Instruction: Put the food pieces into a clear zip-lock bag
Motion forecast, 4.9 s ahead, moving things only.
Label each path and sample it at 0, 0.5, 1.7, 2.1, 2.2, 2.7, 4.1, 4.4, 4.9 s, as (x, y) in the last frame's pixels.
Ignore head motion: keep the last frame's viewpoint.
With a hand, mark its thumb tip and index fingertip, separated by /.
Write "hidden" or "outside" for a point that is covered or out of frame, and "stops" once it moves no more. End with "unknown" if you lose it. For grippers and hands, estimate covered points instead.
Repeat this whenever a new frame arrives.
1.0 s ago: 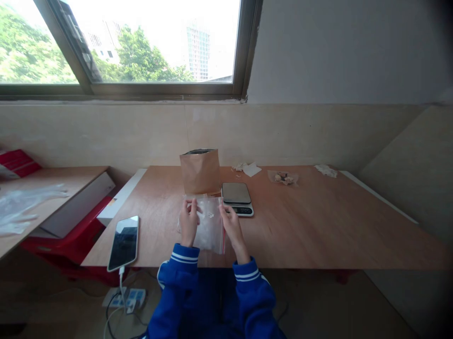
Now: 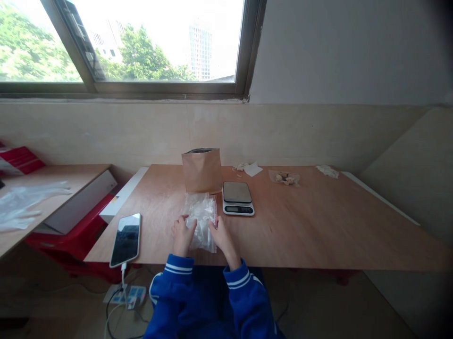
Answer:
empty clear zip-lock bag: (201, 233) (199, 216) hidden hidden hidden hidden hidden hidden hidden
clear zip-lock bag of food pieces: (285, 178) (285, 178) (285, 178) (285, 178) (285, 178) (280, 179) (230, 221) (225, 218) (225, 219)
handful of brown and pale food pieces: (285, 178) (285, 178) (285, 178) (285, 178) (285, 178) (280, 178) (231, 216) (227, 216) hidden
left hand: (194, 221)/(186, 217) (198, 209)/(196, 198) (201, 217)/(201, 207) (200, 217)/(202, 208) (200, 217)/(202, 208) (200, 217)/(201, 209) (227, 215)/(227, 222) (217, 211)/(222, 213) (222, 213)/(225, 219)
right hand: (211, 222)/(212, 225) (205, 207)/(206, 207) (279, 184)/(280, 180) (277, 184)/(280, 182) (274, 184)/(281, 180) (276, 185)/(276, 184) (236, 211)/(237, 206) (221, 217)/(220, 210) (225, 216)/(221, 216)

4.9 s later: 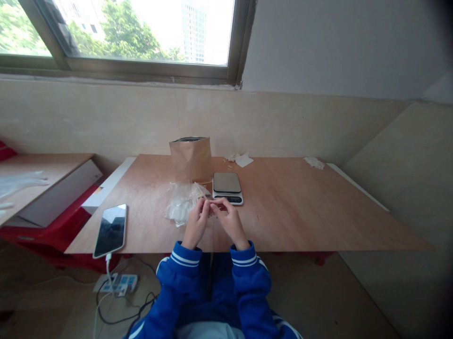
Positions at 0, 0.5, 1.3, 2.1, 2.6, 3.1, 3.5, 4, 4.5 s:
left hand: (209, 202)/(212, 207) (212, 203)/(212, 211) (213, 202)/(213, 212) (212, 203)/(211, 213) (212, 204)/(211, 214) (211, 203)/(211, 214) (207, 207)/(206, 216) (209, 206)/(208, 216) (211, 205)/(210, 217)

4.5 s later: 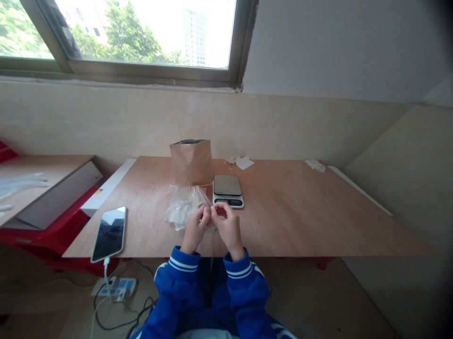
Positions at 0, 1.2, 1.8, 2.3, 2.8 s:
clear zip-lock bag of food pieces: (207, 208) (194, 197) (195, 197) (194, 198) (188, 195)
handful of brown and pale food pieces: hidden (195, 196) (194, 196) (193, 195) (197, 178)
left hand: (211, 209)/(210, 221) (186, 190)/(197, 189) (188, 193)/(194, 191) (189, 194)/(193, 190) (188, 199)/(189, 190)
right hand: (211, 209)/(211, 209) (208, 198)/(204, 196) (191, 201)/(188, 189) (188, 204)/(188, 191) (190, 186)/(193, 171)

